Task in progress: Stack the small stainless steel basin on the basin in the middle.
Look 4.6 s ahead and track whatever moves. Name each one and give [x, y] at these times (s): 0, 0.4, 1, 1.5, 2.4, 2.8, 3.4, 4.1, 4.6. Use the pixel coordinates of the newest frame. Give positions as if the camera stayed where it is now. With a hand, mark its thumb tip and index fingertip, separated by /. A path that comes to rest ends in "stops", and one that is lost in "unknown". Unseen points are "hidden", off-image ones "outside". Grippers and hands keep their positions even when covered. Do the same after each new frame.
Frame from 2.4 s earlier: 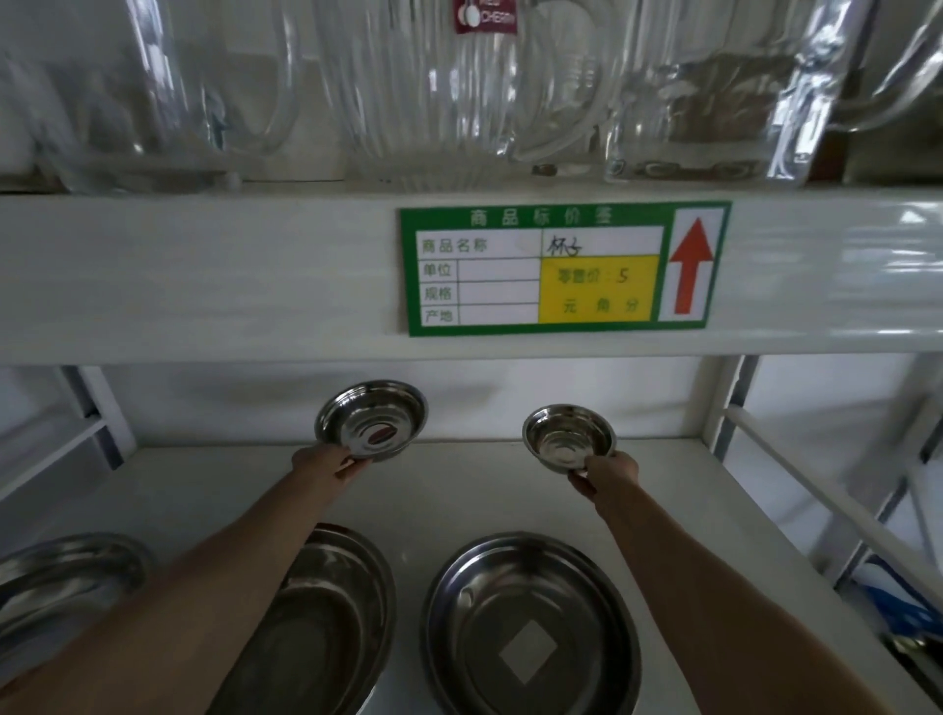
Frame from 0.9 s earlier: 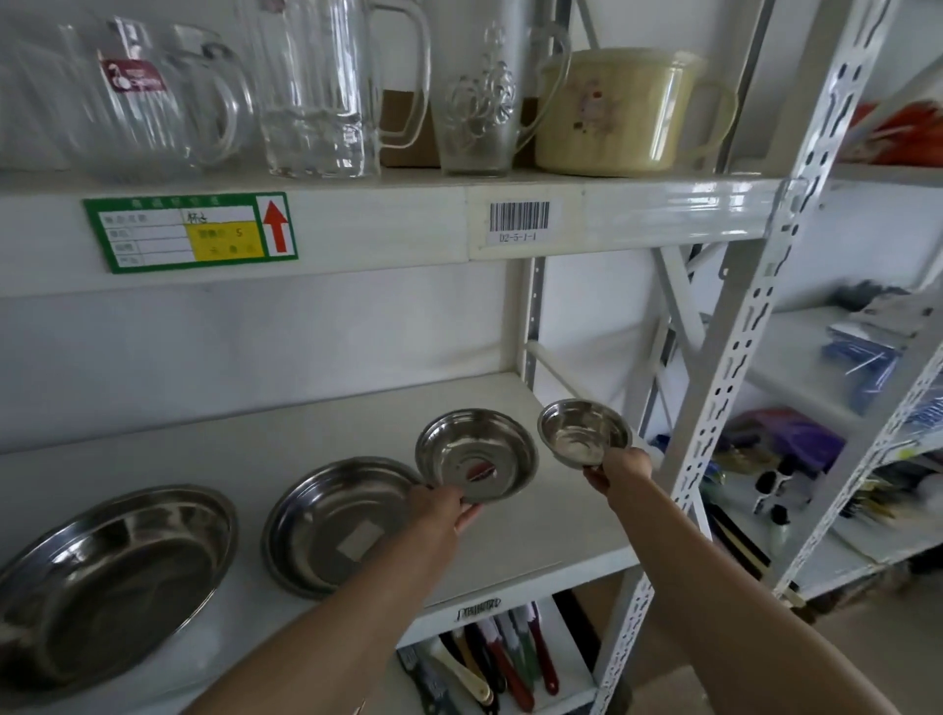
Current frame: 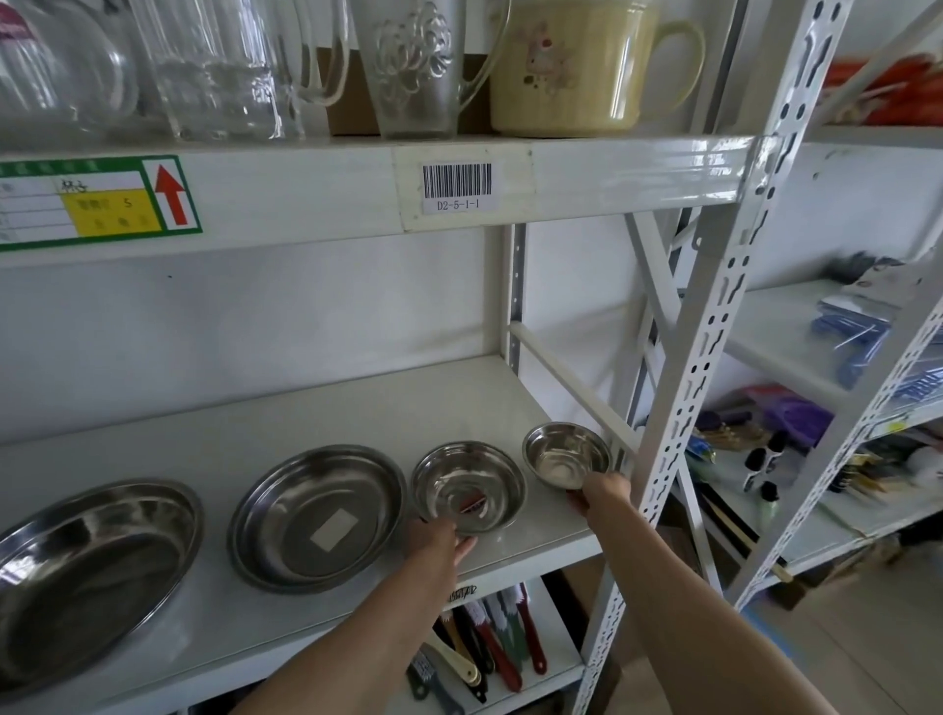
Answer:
left hand: [456, 530]/[442, 517] [453, 528]/[430, 512] [451, 534]/[429, 518] [445, 518]/[424, 534] [375, 505]/[381, 504] [241, 538]/[228, 547] outside outside outside
right hand: [582, 484]/[587, 474] [585, 489]/[592, 475] [579, 498]/[580, 500] [577, 486]/[603, 515] [439, 459]/[440, 466] [318, 481]/[323, 492] [158, 488]/[181, 503] [173, 489]/[201, 489] [176, 478]/[187, 491]

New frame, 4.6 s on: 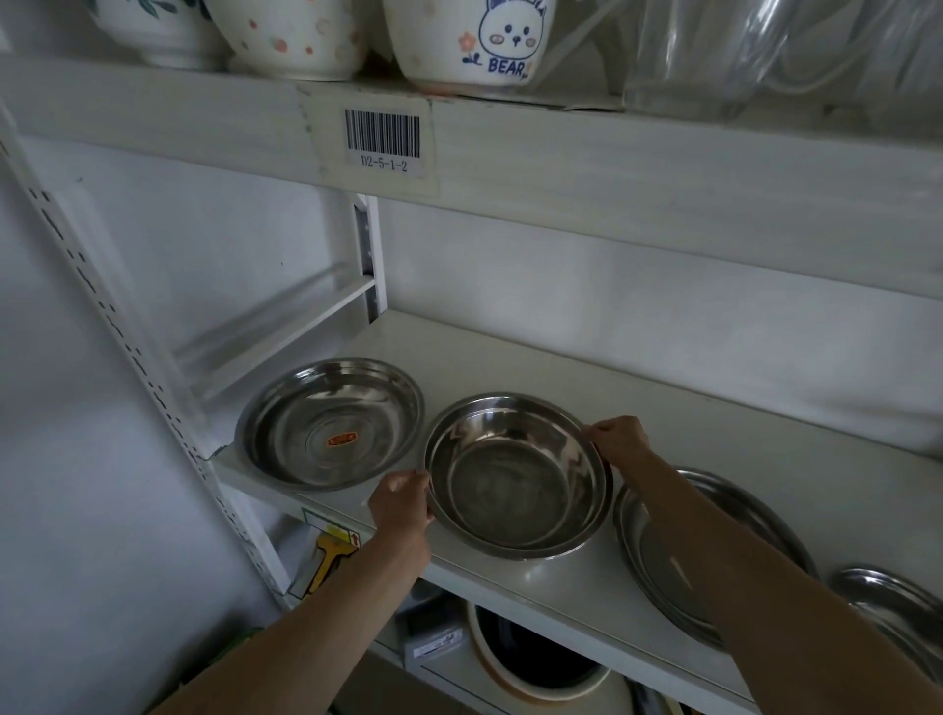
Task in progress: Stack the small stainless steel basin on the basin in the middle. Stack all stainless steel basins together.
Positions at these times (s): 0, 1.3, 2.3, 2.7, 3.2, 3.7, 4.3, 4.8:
large deep steel basin: [516, 475] [317, 410] [318, 421] [320, 421] [363, 433] [443, 454] [482, 478] [498, 497]
wide shallow steel basin with orange sticker: [330, 423] [330, 423] [330, 423] [333, 432] [375, 442] [451, 461] [487, 482] [488, 485]
left hand: [426, 476]/[425, 473] [232, 419]/[238, 423] [243, 420]/[245, 420] [252, 433]/[245, 445] [299, 425]/[305, 425] [376, 429]/[380, 426] [421, 431]/[419, 446] [423, 407]/[414, 410]
right hand: [579, 430]/[582, 446] [408, 376]/[406, 379] [408, 395]/[413, 389] [409, 399]/[414, 404] [453, 418]/[455, 426] [537, 454]/[540, 461] [575, 493]/[576, 500] [595, 506]/[586, 526]

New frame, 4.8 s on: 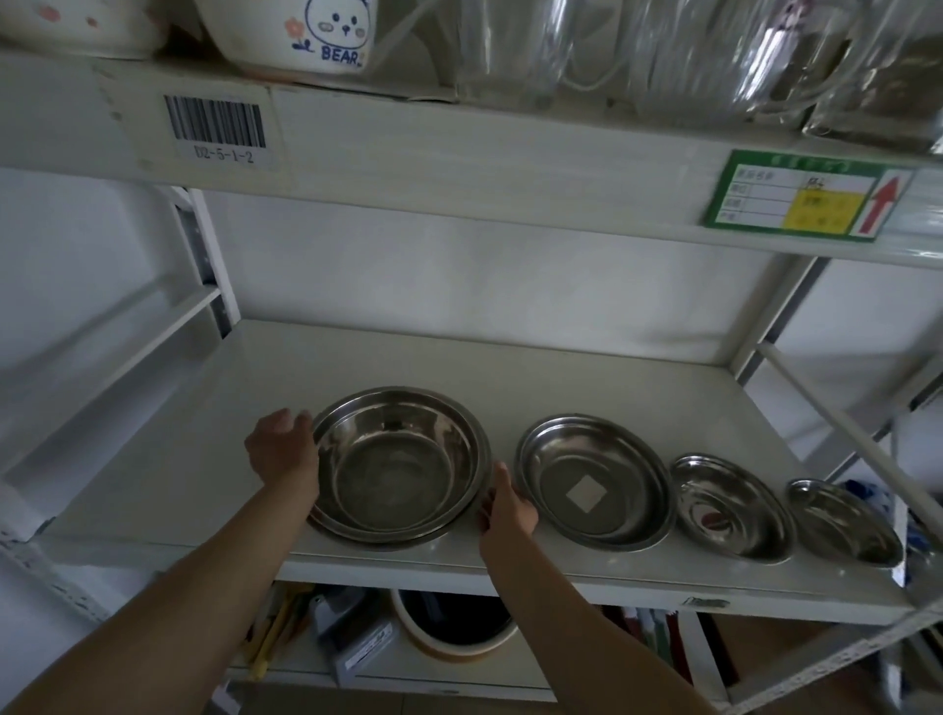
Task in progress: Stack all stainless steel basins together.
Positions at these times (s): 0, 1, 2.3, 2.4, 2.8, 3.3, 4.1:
medium steel basin with white sticker: [594, 482] [600, 479] [579, 429] [561, 416] [458, 402] [391, 433] [388, 458]
left hand: [306, 413]/[297, 419] [540, 490]/[523, 502] [503, 421]/[506, 411] [486, 409]/[490, 404] [377, 407]/[392, 401] [307, 451]/[304, 450] [312, 472]/[297, 473]
right hand: [491, 465]/[487, 485] [662, 513]/[647, 531] [657, 460]/[657, 455] [638, 445]/[637, 440] [534, 420]/[534, 415] [466, 439]/[466, 439] [468, 461]/[469, 461]

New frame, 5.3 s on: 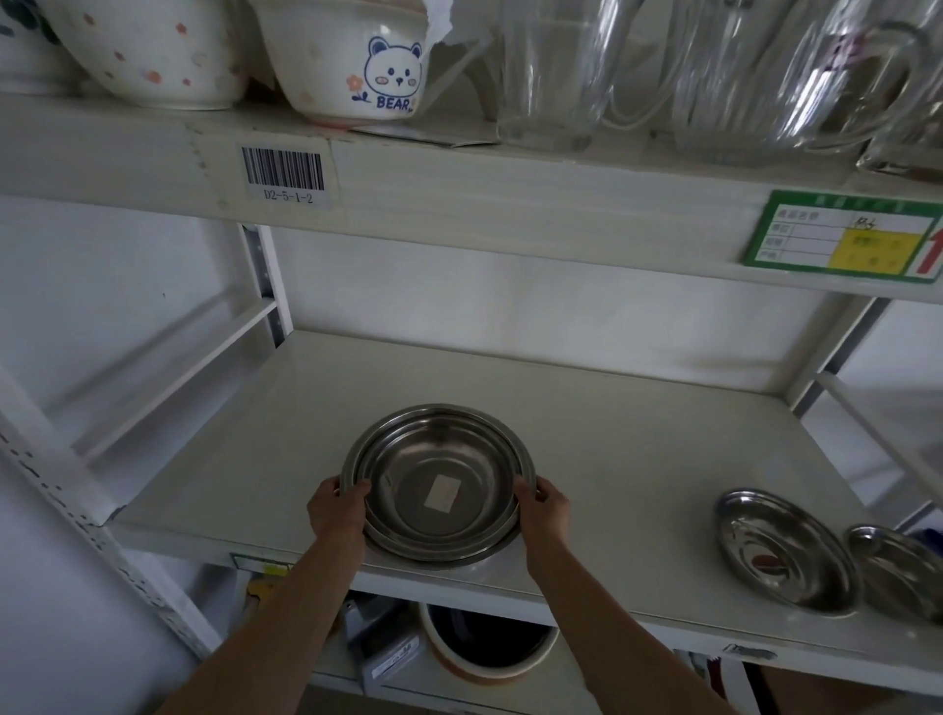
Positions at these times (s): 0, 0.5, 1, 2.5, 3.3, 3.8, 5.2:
smallest steel basin: [899, 574] [899, 574] [899, 574] [901, 576] [878, 501] [696, 418] [544, 480]
small steel basin with red sticker: [787, 553] [787, 553] [787, 553] [783, 547] [731, 455] [576, 430] [538, 496]
medium steel basin with white sticker: [441, 481] [512, 489] [543, 491] [538, 498] stops
large deep steel basin: [439, 485] [514, 494] [546, 496] stops
wide shallow steel basin with orange sticker: [439, 488] [512, 496] [544, 499] stops
left hand: [370, 481]/[352, 478] [445, 483]/[430, 479] [471, 477]/[453, 477] [746, 569]/[721, 559] [689, 477]/[676, 467] [547, 446]/[543, 436] [486, 473]/[484, 479]
right hand: [519, 480]/[511, 480] [593, 496]/[581, 506] [621, 501]/[615, 502] [926, 610]/[921, 630] [895, 540]/[886, 540] [721, 445]/[708, 443] [589, 478]/[586, 478]

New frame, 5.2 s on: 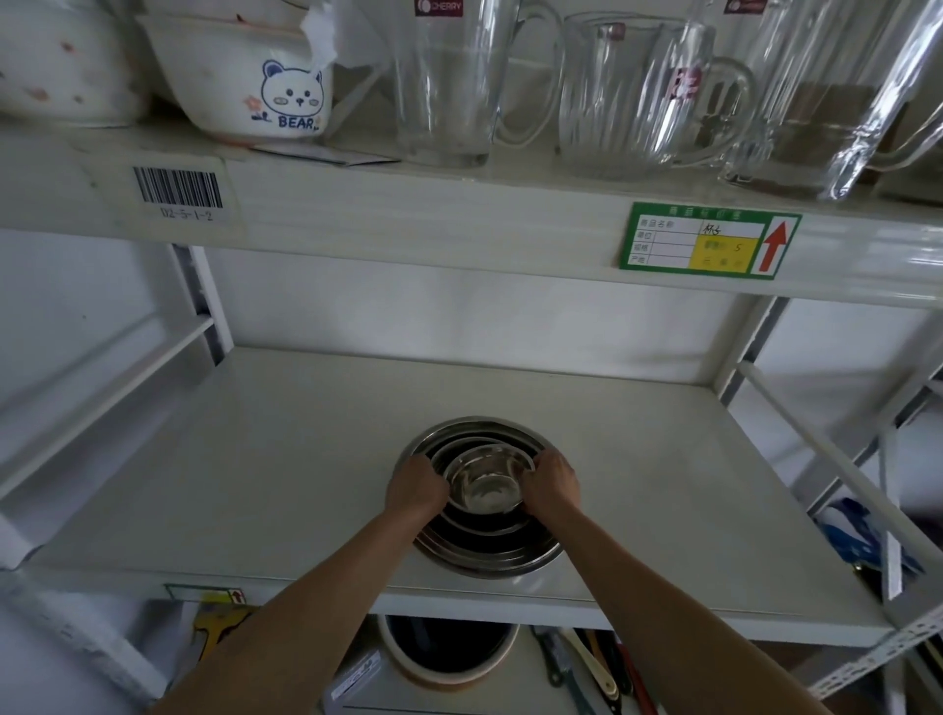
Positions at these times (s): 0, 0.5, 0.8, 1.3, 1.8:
left hand: [431, 478]/[431, 485] [424, 467]/[402, 443] [448, 480]/[380, 459] [450, 486]/[391, 468] [447, 486]/[391, 469]
right hand: [532, 475]/[531, 476] [523, 474]/[529, 474] [529, 467]/[569, 451] [522, 475]/[570, 462] [525, 478]/[569, 464]

